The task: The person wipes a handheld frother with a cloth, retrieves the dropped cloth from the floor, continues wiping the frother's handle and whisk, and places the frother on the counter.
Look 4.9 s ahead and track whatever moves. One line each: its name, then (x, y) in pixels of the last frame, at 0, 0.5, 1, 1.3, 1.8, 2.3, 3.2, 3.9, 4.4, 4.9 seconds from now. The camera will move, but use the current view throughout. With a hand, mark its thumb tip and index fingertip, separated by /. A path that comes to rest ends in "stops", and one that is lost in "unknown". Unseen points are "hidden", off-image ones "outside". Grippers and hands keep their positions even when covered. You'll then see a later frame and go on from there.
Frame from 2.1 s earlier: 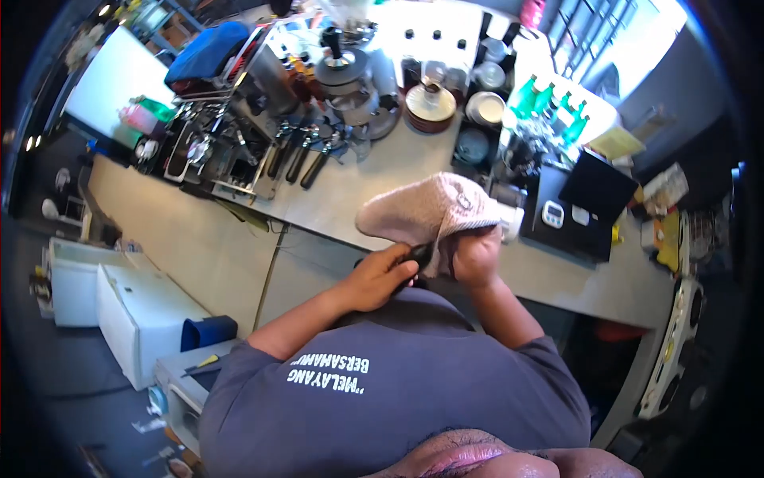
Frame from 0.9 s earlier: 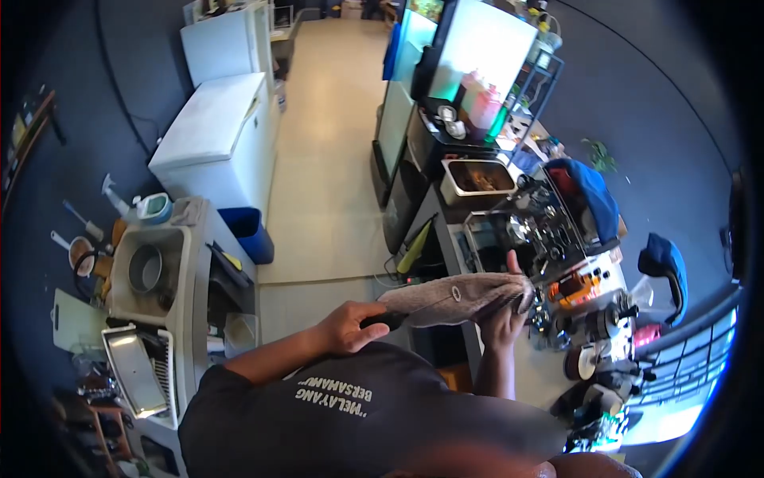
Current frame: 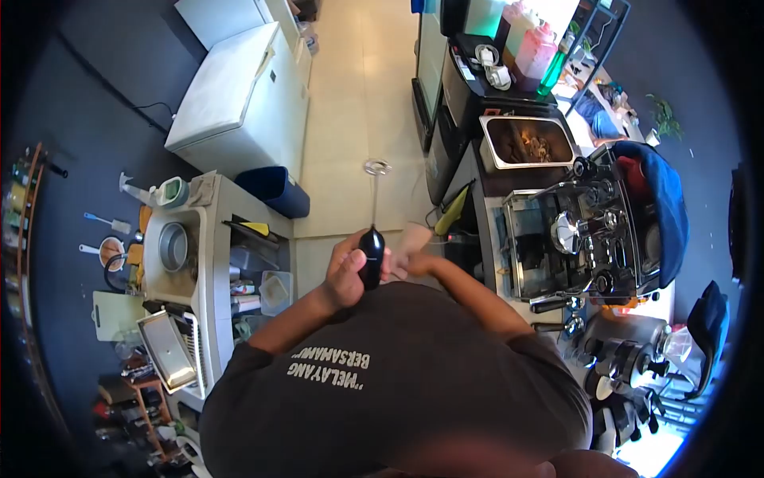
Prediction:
black handheld milk frother: (371, 251) (345, 189) (307, 181) (305, 209) (313, 252) (321, 253) (363, 212) (362, 442) (381, 476) (453, 462)
pink textured cloth: (412, 243) (403, 236) (403, 236) (403, 236) (403, 236) (402, 235) (338, 222) (321, 412) (361, 434) (404, 444)
left hand: (355, 252)/(384, 252) (343, 191)/(351, 194) (305, 185)/(308, 185) (316, 213)/(309, 209) (325, 252)/(317, 252) (332, 254)/(325, 254) (355, 213)/(367, 228) (368, 444)/(374, 441) (364, 473)/(369, 472) (458, 460)/(452, 461)
right hand: (394, 254)/(406, 262) (397, 246)/(393, 254) (316, 201)/(320, 198) (356, 238)/(365, 239) (400, 241)/(409, 241) (401, 244)/(405, 244) (344, 235)/(340, 219) (363, 457)/(396, 433) (380, 441)/(377, 429) (400, 452)/(406, 445)

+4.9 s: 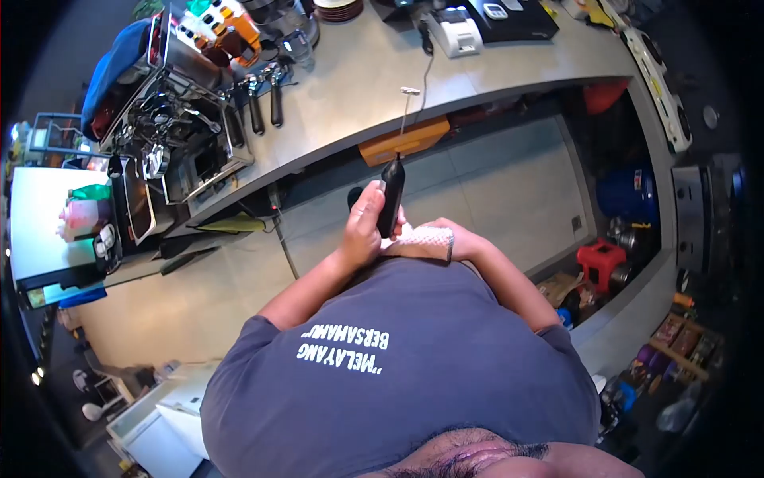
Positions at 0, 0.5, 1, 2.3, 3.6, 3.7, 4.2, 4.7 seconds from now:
black handheld milk frother: (392, 191) (264, 108) (296, 68) outside outside stops
pink textured cloth: (420, 243) (335, 152) (340, 36) outside outside stops
left hand: (378, 191)/(399, 188) (267, 133)/(284, 100) (286, 107)/(315, 58) (410, 18)/outside (424, 18)/outside (425, 17)/outside (423, 19)/outside (425, 19)/outside
right hand: (418, 254)/(411, 246) (320, 150)/(314, 157) (340, 30)/(331, 23) outside outside stops

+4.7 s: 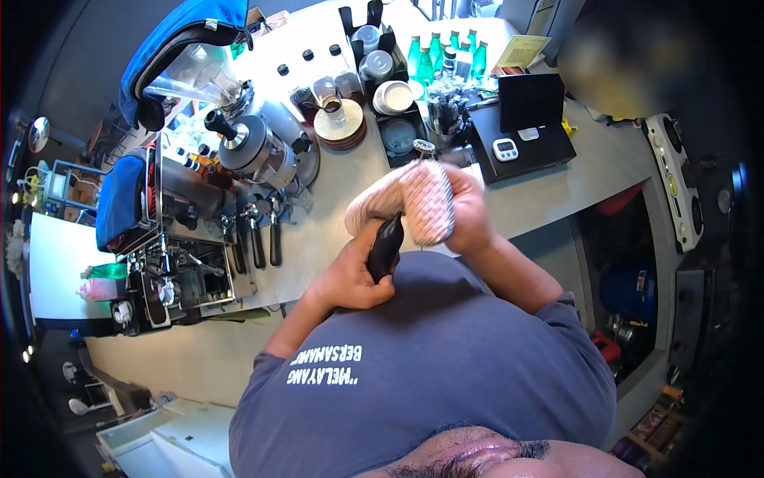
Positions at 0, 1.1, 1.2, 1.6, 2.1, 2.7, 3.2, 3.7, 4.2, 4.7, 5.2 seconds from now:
black handheld milk frother: (386, 243) (374, 376) (362, 404) (343, 463) outside outside outside (367, 452) (432, 450) (516, 463) (557, 450)
pink textured cloth: (411, 198) (437, 402) (422, 428) outside outside outside outside outside outside outside (570, 472)
left hand: (390, 278)/(398, 234) (351, 384)/(401, 368) (338, 412)/(389, 400) (319, 462)/(346, 462) outside outside outside (342, 448)/(366, 453) (408, 451)/(427, 451) (499, 467)/(515, 464) (549, 448)/(555, 451)
right hand: (415, 197)/(405, 176) (436, 404)/(434, 396) (417, 429)/(423, 423) outside outside outside outside outside outside outside outside/(575, 470)

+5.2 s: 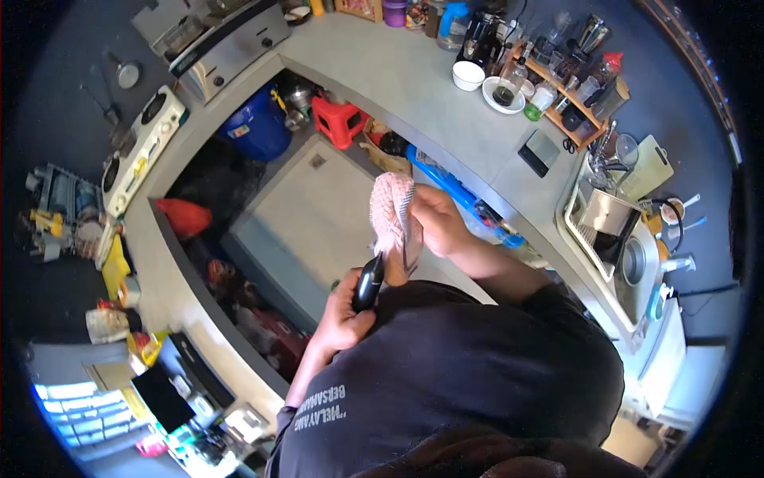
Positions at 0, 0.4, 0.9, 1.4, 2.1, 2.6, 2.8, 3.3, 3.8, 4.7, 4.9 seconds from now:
black handheld milk frother: (370, 280) (293, 240) (228, 248) (279, 255) (357, 333) (415, 465) outside outside outside outside outside
pink textured cloth: (394, 217) (299, 157) (236, 180) (249, 221) (315, 335) outside outside outside outside outside outside
left hand: (368, 311)/(374, 281) (287, 270)/(296, 244) (234, 270)/(232, 247) (289, 280)/(288, 248) (385, 347)/(359, 321) (442, 463)/(410, 460) outside outside outside outside outside
right hand: (406, 198)/(390, 203) (326, 141)/(312, 148) (257, 148)/(243, 144) (262, 217)/(257, 228) (320, 325)/(314, 335) outside outside unknown

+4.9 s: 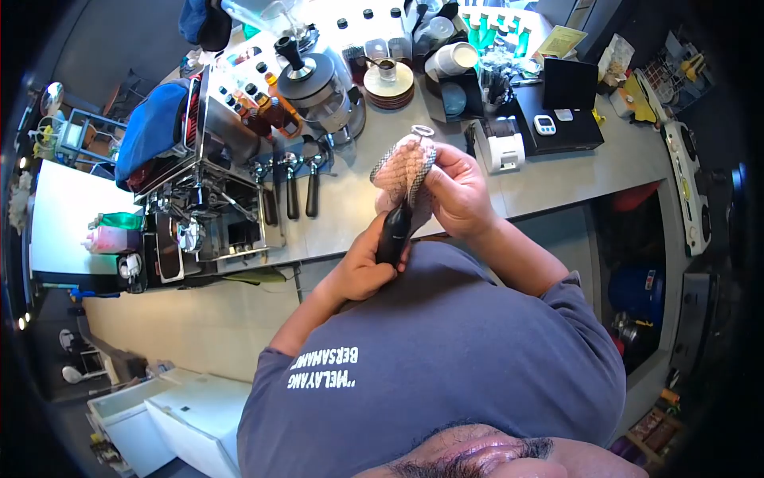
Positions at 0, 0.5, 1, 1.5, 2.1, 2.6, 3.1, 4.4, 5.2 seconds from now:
black handheld milk frother: (395, 229) (337, 240) (363, 203) (414, 151) (388, 175) (344, 201) (354, 246) (581, 425) (619, 267)
pink textured cloth: (405, 174) (325, 202) (376, 182) (425, 134) (388, 144) (351, 174) (361, 218) (556, 435) (596, 292)
left hand: (392, 273)/(411, 222) (330, 275)/(350, 244) (349, 242)/(381, 211) (399, 170)/(431, 148) (416, 190)/(399, 184) (335, 205)/(349, 204) (353, 263)/(353, 245) (579, 428)/(589, 417) (634, 279)/(641, 263)
right hand: (423, 162)/(403, 151) (343, 198)/(329, 189) (381, 178)/(366, 172) (425, 124)/(411, 127) (391, 137)/(376, 139) (357, 175)/(345, 171) (364, 248)/(363, 229) (537, 439)/(552, 431) (584, 301)/(593, 288)

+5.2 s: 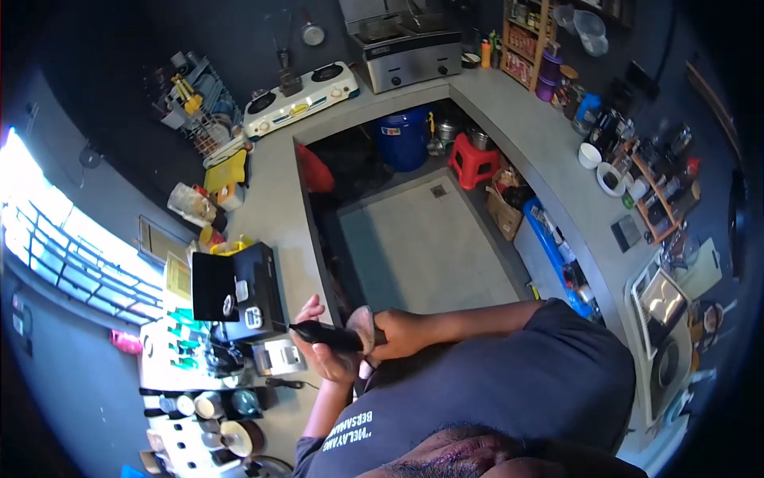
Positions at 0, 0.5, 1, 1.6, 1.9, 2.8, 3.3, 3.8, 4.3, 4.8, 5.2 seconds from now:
black handheld milk frother: (325, 336) (372, 275) (506, 167) (547, 138) (535, 115) (501, 117) (530, 176) (536, 302) outside outside outside
pink textured cloth: (362, 335) (405, 293) (527, 197) (567, 155) (549, 129) (510, 133) (518, 185) (529, 304) outside outside outside
left hand: (320, 349)/(315, 310) (395, 273)/(362, 246) (515, 157)/(506, 162) (559, 139)/(555, 136) (543, 115)/(538, 114) (507, 105)/(498, 101) (538, 198)/(516, 189) (556, 313)/(535, 324) outside outside outside
right hand: (370, 352)/(358, 338) (412, 317)/(399, 295) (527, 202)/(525, 192) (565, 156)/(561, 141) (546, 127)/(548, 133) (505, 122)/(491, 122) (525, 188)/(518, 185) (533, 310)/(525, 312) outside outside outside

